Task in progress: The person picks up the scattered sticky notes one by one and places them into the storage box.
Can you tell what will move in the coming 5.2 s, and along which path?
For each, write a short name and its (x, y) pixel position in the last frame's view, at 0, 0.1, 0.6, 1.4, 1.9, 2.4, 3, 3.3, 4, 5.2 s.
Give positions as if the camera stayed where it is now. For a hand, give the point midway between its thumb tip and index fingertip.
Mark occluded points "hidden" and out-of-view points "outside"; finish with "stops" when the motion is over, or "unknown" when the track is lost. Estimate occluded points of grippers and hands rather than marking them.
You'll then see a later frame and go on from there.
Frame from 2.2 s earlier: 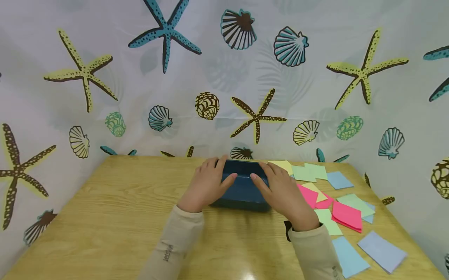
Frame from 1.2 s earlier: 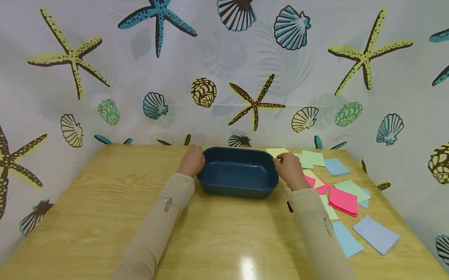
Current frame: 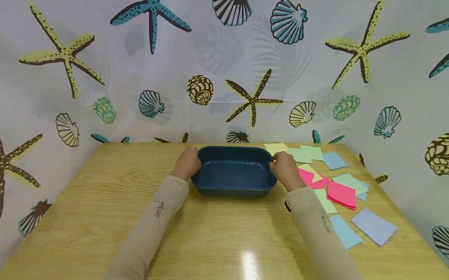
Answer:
dark blue storage box: (234, 170) (233, 173) (235, 185) (236, 192) stops
pink sticky note pad: (305, 177) (305, 177) (305, 177) (305, 177) (305, 177) (305, 177) (297, 176) (296, 176) (253, 163) (209, 195)
left hand: (200, 158) (199, 160) (199, 167) (201, 171) (204, 168) stops
right hand: (271, 160) (271, 162) (274, 173) (276, 180) (278, 178) (293, 171) (291, 176) (291, 175) (252, 164) (210, 195)

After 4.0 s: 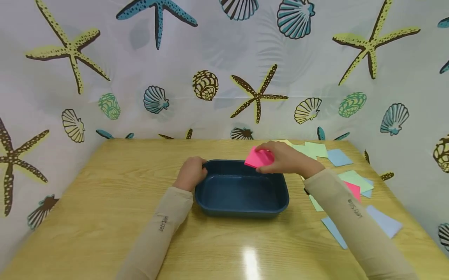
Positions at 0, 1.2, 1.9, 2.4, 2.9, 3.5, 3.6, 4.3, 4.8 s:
pink sticky note pad: (260, 159) (215, 191) stops
yellow sticky note pad: (314, 169) (314, 169) (314, 169) (314, 169) (314, 169) (306, 171) (306, 171) (304, 169) (288, 147)
right hand: (257, 160) (214, 191) (217, 192) (257, 147) unknown

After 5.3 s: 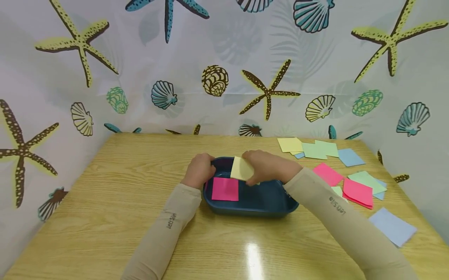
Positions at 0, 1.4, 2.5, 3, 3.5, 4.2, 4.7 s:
yellow sticky note pad: (243, 170) (223, 189) stops
light green sticky note pad: (314, 151) (314, 151) (314, 151) (311, 148) (312, 147) (317, 148) (275, 136)
right hand: (246, 171) (226, 189) (305, 148) (306, 155) (309, 151) (308, 143) (274, 138)

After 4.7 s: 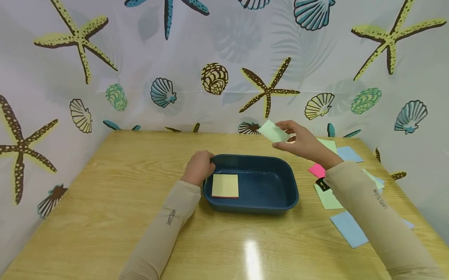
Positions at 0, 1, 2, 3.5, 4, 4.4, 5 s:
light green sticky note pad: (274, 133) (223, 183) (223, 186) stops
pink sticky note pad: (359, 190) (359, 190) (359, 190) hidden (353, 192) (354, 189) (276, 157)
right hand: (274, 135) (227, 183) (226, 186) unknown

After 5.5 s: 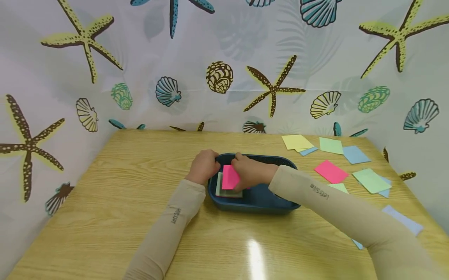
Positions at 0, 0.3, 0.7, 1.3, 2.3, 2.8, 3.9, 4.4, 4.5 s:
pink sticky note pad: (233, 177) (228, 181) (227, 184) (227, 185) stops
pink sticky note pad: (331, 172) (331, 172) (331, 172) (331, 172) (331, 172) (328, 170) (309, 143) (237, 173) (228, 178)
right hand: (235, 177) (230, 181) (229, 183) (228, 185) (312, 155) (326, 172) (304, 148) (238, 174) (231, 179)

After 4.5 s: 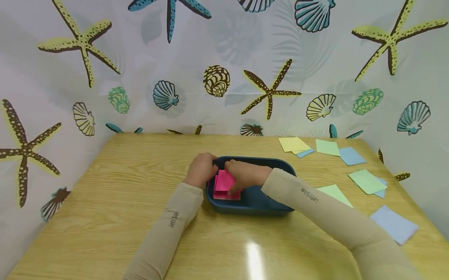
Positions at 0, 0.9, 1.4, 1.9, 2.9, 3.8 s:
light green sticky note pad: (335, 194) (335, 194) (335, 194) (335, 194) (330, 196) (266, 166)

